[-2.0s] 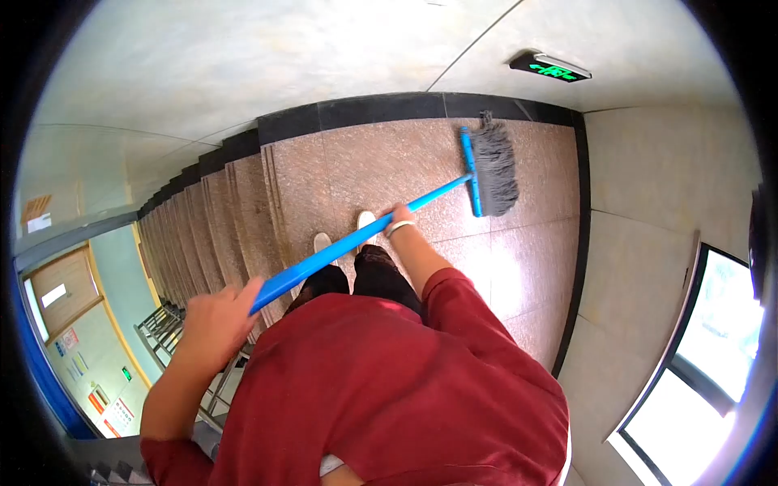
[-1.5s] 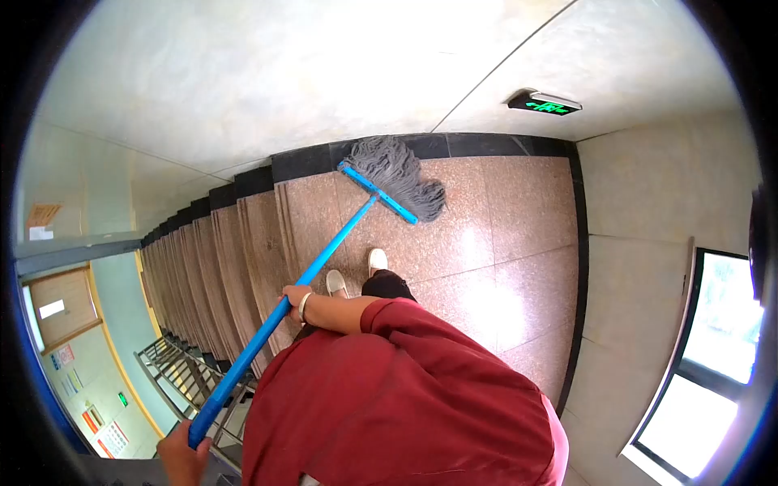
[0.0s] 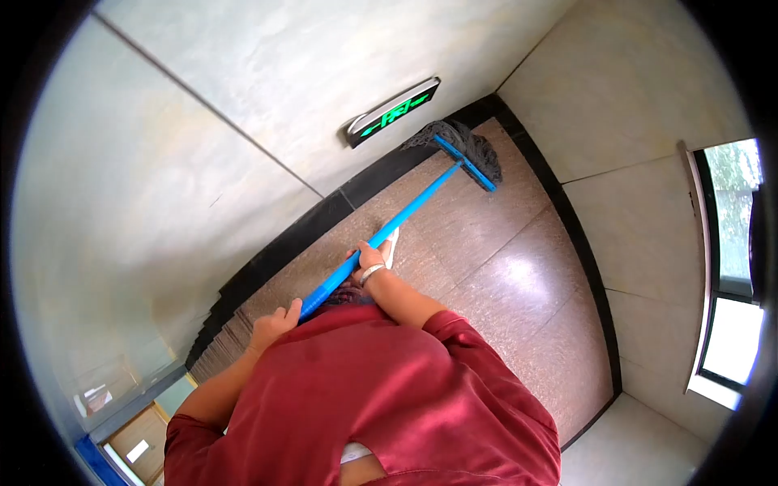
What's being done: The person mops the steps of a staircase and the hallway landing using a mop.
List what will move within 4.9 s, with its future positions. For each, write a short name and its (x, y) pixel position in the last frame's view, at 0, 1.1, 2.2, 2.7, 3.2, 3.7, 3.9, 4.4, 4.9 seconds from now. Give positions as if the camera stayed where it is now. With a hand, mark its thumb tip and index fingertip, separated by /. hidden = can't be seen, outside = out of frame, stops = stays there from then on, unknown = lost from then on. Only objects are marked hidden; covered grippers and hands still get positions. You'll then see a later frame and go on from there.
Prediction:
blue-handled mop with gray strings: (391, 225) (512, 122) (615, 211) (564, 199) (463, 198) (554, 253) (593, 291) (587, 350) (557, 341)
left hand: (296, 325)/(296, 301) (448, 149)/(455, 125) (600, 164)/(602, 164) (516, 181)/(528, 163) (295, 262)/(312, 205) (530, 266)/(557, 232) (599, 288)/(615, 271) (600, 338)/(604, 334) (520, 355)/(538, 345)
right hand: (359, 241)/(356, 246) (479, 132)/(473, 136) (583, 218)/(583, 220) (516, 204)/(516, 205) (403, 197)/(399, 199) (504, 234)/(502, 235) (549, 269)/(549, 271) (570, 344)/(568, 345) (524, 320)/(520, 321)

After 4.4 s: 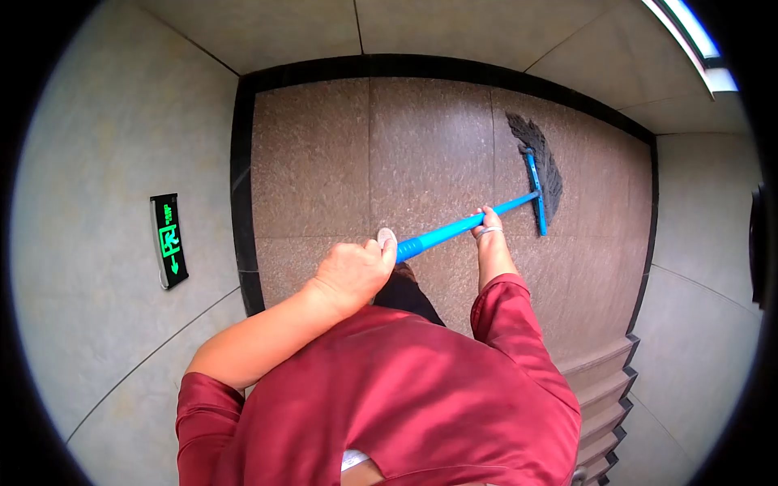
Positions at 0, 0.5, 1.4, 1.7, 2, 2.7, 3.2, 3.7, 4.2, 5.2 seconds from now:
blue-handled mop with gray strings: (472, 221) (379, 280) (280, 388) (399, 380) (505, 372) (471, 390) (315, 421) (361, 431) (469, 449) (379, 463)
left hand: (378, 261)/(386, 244) (248, 393)/(245, 380) outside outside (400, 466)/(414, 458) (363, 468)/(373, 459) outside outside outside outside
right hand: (484, 205)/(482, 207) (380, 254)/(379, 257) (262, 364)/(264, 364) (360, 347)/(360, 345) (473, 335)/(470, 335) (445, 352)/(442, 351) (287, 389)/(289, 385) (330, 401)/(330, 399) (453, 410)/(452, 412) (371, 413)/(369, 414)

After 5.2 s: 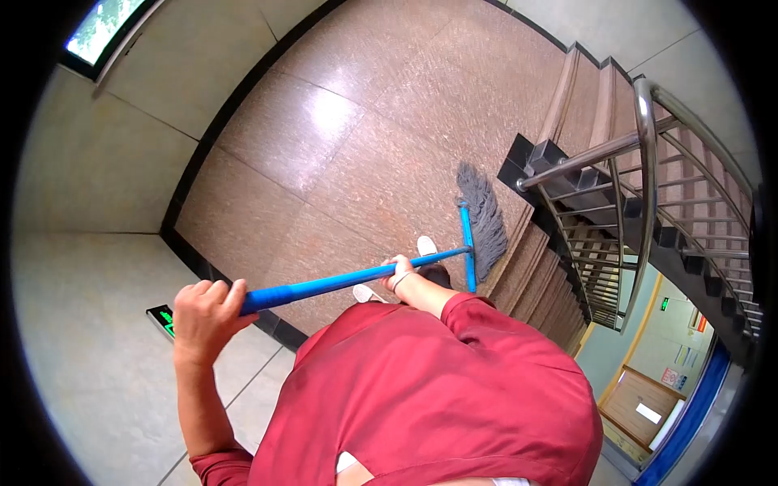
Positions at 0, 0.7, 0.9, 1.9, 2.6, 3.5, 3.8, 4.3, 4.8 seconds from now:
blue-handled mop with gray strings: (418, 261) (322, 178) (281, 146) (304, 109) (329, 123) (481, 120) (481, 111) (426, 47) (431, 24)
left hand: (248, 315)/(239, 288) (198, 322)/(178, 305) (188, 307)/(166, 291) (146, 143)/(147, 118) (169, 120)/(176, 101) (367, 47)/(367, 39) (362, 30)/(368, 27) outside outside
right hand: (391, 257)/(392, 260) (328, 203)/(330, 206) (287, 179)/(290, 180) (296, 141)/(295, 144) (317, 147)/(316, 149) (448, 131)/(446, 133) (449, 125)/(447, 127) (399, 75)/(397, 75) (395, 51)/(389, 52)

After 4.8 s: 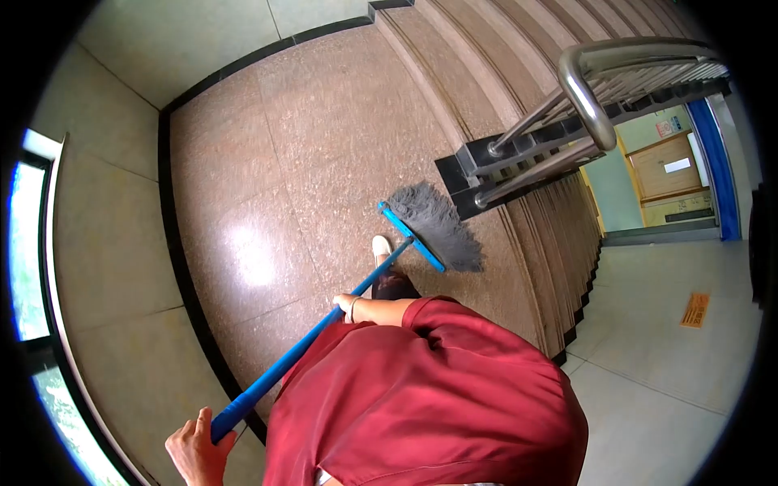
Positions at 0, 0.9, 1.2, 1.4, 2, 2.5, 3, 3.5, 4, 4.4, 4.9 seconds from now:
blue-handled mop with gray strings: (361, 288) (486, 116) (454, 101) (395, 101) (274, 121) (276, 69) (284, 47) (253, 49) (286, 11) (261, 23) (259, 19)
left hand: (229, 433)/(209, 412) (296, 73)/(297, 59) (234, 77)/(233, 66) (184, 83)/(179, 72) (163, 93)/(163, 75) (203, 29)/(188, 28) (192, 45)/(183, 45) (186, 57)/(181, 57) (203, 16)/(202, 12) (206, 0)/outside outside
right hand: (334, 300)/(331, 306) (449, 148)/(451, 152) (431, 137)/(431, 139) (386, 140)/(383, 142) (314, 151)/(314, 154) (311, 108)/(310, 106) (278, 96)/(278, 100) (238, 87)/(242, 89) (286, 46)/(287, 47) (293, 56)/(292, 56) (295, 52)/(289, 52)

